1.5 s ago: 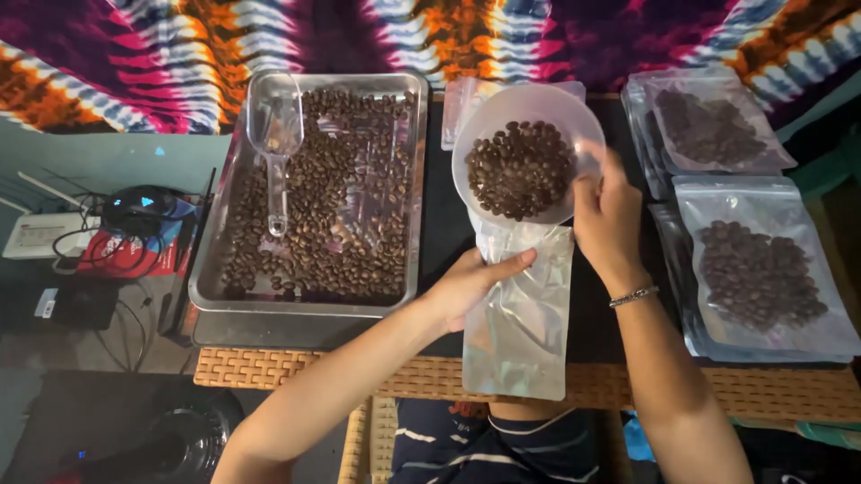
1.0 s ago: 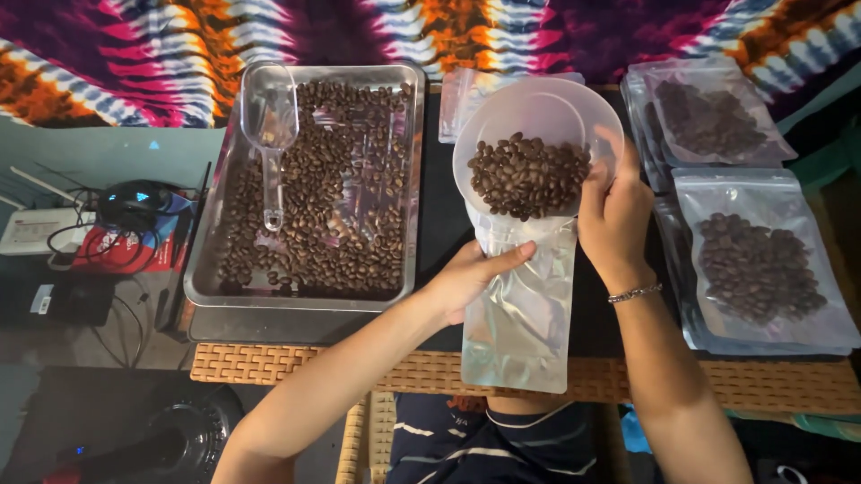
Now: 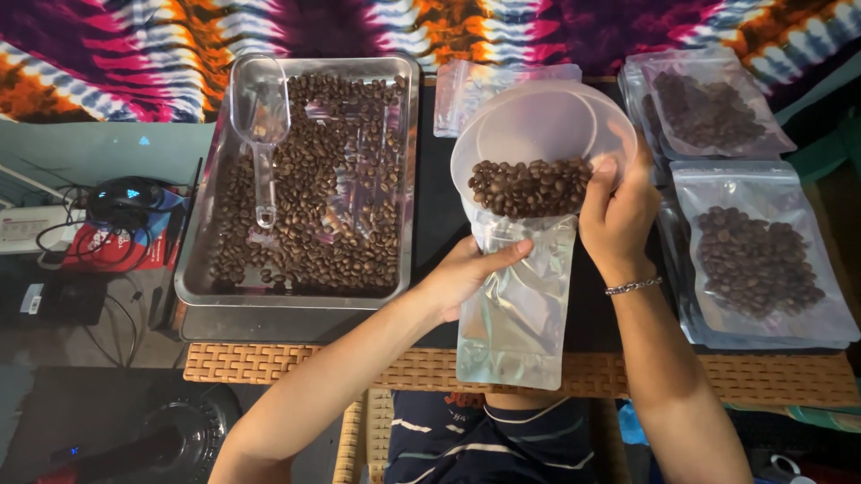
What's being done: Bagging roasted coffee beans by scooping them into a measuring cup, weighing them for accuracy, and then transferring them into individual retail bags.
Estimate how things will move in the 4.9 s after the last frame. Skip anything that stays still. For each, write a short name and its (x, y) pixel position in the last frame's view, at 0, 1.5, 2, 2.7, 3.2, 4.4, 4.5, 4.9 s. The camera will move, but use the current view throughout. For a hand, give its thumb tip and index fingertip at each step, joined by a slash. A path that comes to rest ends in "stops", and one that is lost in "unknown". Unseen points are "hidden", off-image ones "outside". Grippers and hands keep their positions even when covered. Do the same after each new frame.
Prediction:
translucent plastic measuring bowl: (542, 155) (549, 162) (554, 158) (559, 166) (558, 165) (573, 173) (571, 176) (565, 173)
left hand: (533, 239)/(529, 234) (534, 247)/(530, 242) (534, 246)/(529, 239) (537, 245)/(533, 239) (544, 253)/(539, 241) (519, 217)/(534, 235) (519, 221)/(537, 237) (515, 212)/(540, 229)
right hand: (614, 163)/(617, 122) (618, 175)/(631, 143) (623, 171)/(638, 139) (632, 174)/(644, 142) (628, 173)/(648, 141) (646, 189)/(664, 159) (649, 198)/(668, 164) (638, 197)/(660, 168)

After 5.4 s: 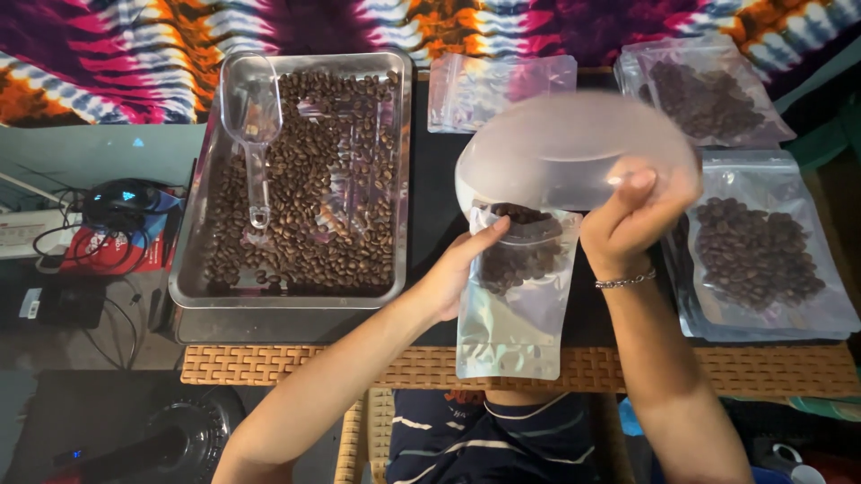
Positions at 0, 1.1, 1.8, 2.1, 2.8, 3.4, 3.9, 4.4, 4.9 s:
translucent plastic measuring bowl: (576, 153) (515, 149) (479, 122) stops
clear and silver zip pouch: (515, 292) (432, 154) (430, 174) (459, 212) (490, 258) (491, 223) (500, 181) (497, 170) (502, 176)
left hand: (515, 215)/(532, 229) (401, 127)/(419, 115) (362, 98)/(437, 101) (439, 153)/(459, 146) (510, 233)/(533, 213) (484, 186)/(486, 159) (498, 203)/(486, 184) (496, 194)/(484, 175) (495, 190)/(489, 181)
right hand: (649, 167)/(684, 141) (568, 134)/(554, 155) (488, 325)/(474, 306) (501, 316)/(493, 308) (537, 201)/(536, 190) (510, 198)/(533, 177) (561, 130)/(553, 128) (494, 200)/(512, 172) (502, 183)/(513, 162)

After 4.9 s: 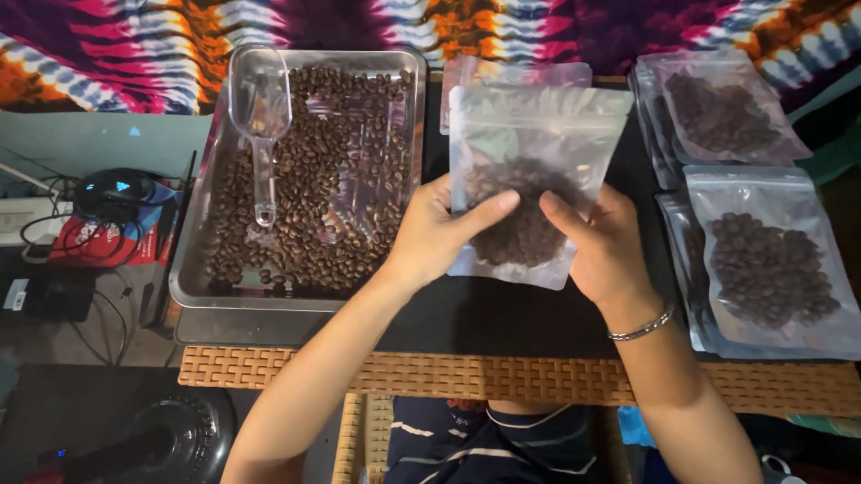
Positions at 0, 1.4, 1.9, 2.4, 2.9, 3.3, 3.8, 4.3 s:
clear and silver zip pouch: (529, 184) (521, 173) (538, 173) (534, 205) (517, 239) (517, 243) (517, 246) (520, 240)
left hand: (523, 199)/(514, 189) (482, 187)/(486, 199) (530, 218)/(517, 196) (484, 185)/(498, 177) (507, 183)/(502, 183) (522, 193)/(511, 190) (526, 197)/(514, 200) (487, 177)/(490, 207)
right hand: (528, 191)/(538, 171) (551, 194)/(557, 198) (541, 200)/(558, 205) (585, 178)/(580, 190) (520, 176)/(539, 214) (519, 181)/(531, 199) (511, 187)/(529, 195) (576, 165)/(555, 220)

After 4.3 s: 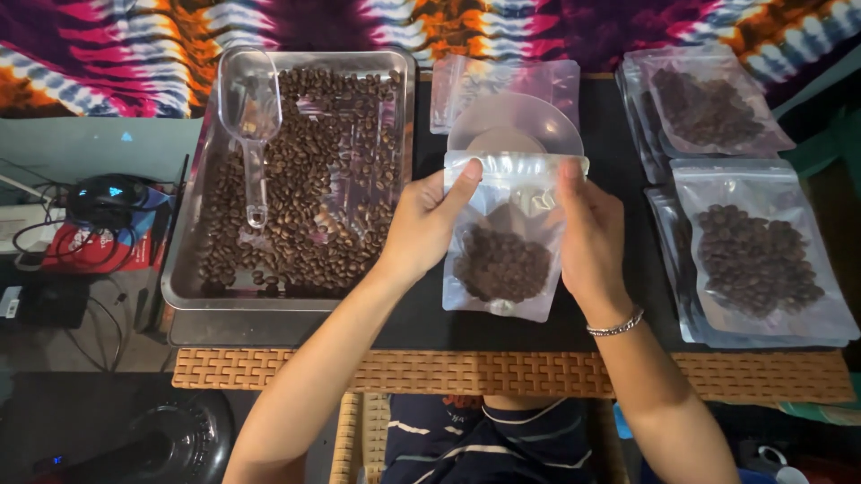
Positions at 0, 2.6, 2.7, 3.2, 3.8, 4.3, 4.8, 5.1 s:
clear and silver zip pouch: (509, 235) (522, 157) (532, 132) (707, 122) (727, 88) (725, 97) stops
left hand: (475, 174)/(479, 204) (496, 128)/(501, 132) (500, 100)/(507, 95) (675, 81)/(667, 97) (702, 103)/(672, 84) (642, 42)/(655, 36) (387, 48)/(359, 2) (406, 116)/(396, 111)
right hand: (561, 160)/(542, 215) (529, 468)/(431, 452) (554, 359)/(524, 335) (740, 169)/(763, 122) (776, 101)/(770, 80) (751, 83)/(755, 61) (588, 87)/(589, 108) (552, 109)/(577, 110)

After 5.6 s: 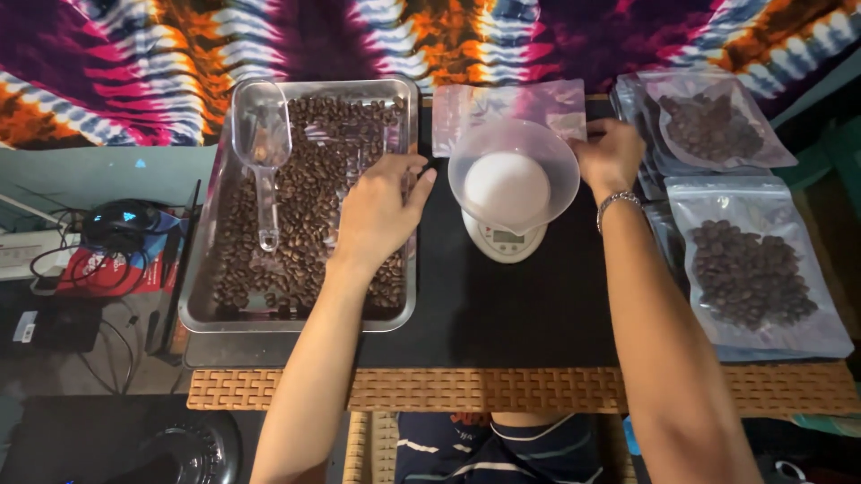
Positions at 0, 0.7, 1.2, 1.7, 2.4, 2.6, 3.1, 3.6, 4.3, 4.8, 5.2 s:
clear and silver zip pouch: (513, 110) (550, 68) (499, 264) (511, 318) (511, 320) (511, 320) (511, 306) stops
left hand: (432, 175)/(422, 165) (404, 142)/(384, 116) (434, 236)/(430, 223) (463, 280)/(452, 247) (480, 245)/(456, 193) (478, 246)/(454, 196) (468, 320)/(463, 269) (468, 255)/(442, 198) (473, 252)/(456, 205) (444, 219)/(430, 172) (413, 117)/(432, 103)
right hand: (567, 139)/(580, 131) (611, 119)/(631, 117) (571, 258)/(587, 227) (558, 285)/(568, 255) (515, 253)/(540, 191) (520, 254)/(550, 190) (560, 329)/(541, 290) (542, 248)/(558, 202) (531, 246)/(537, 204) (562, 226)/(567, 193) (632, 139)/(626, 124)

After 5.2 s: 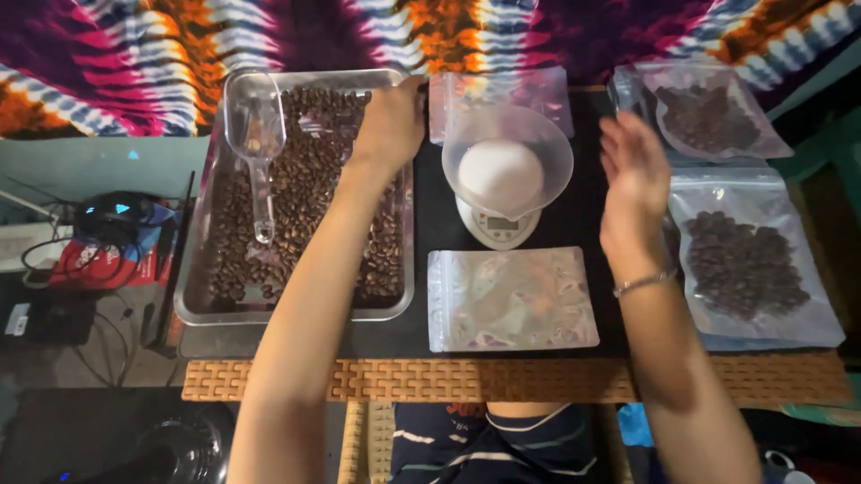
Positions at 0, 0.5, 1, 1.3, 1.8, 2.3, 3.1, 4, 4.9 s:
stack of empty zip pouches: (500, 97) (506, 104) (514, 87) (509, 67) (500, 61) (491, 62) stops
left hand: (408, 108)/(427, 94) (449, 107)/(444, 103) (468, 101)/(433, 71) (454, 72)/(432, 51) (444, 72)/(418, 40) (373, 67)/(376, 65) (339, 153)/(371, 88) (375, 303)/(387, 227) (380, 231)/(367, 242)
right hand: (627, 132)/(621, 117) (549, 114)/(558, 110) (564, 109)/(565, 86) (556, 86)/(563, 69) (556, 87)/(562, 56) (625, 48)/(616, 38) (579, 216)/(561, 214) (580, 217)/(568, 214) (583, 215)/(570, 212)

